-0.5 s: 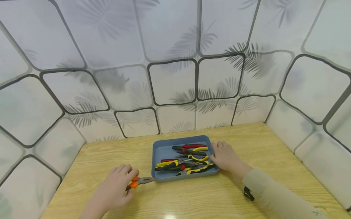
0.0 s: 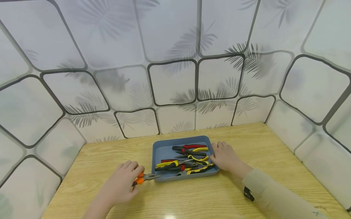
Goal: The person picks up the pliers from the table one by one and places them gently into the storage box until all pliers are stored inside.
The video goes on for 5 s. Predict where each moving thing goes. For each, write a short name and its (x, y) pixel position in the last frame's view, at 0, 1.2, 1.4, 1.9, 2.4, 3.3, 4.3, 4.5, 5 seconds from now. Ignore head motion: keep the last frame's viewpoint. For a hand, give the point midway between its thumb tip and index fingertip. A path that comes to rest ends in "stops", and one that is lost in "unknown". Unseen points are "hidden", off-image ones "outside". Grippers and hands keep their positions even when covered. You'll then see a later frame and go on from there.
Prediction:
orange-handled long-nose pliers: (143, 178) (157, 169) (159, 167) (163, 163) (165, 159) (168, 154) (171, 152) stops
left hand: (139, 180) (152, 169) (154, 168) (158, 165) (160, 160) (164, 155) (167, 154) stops

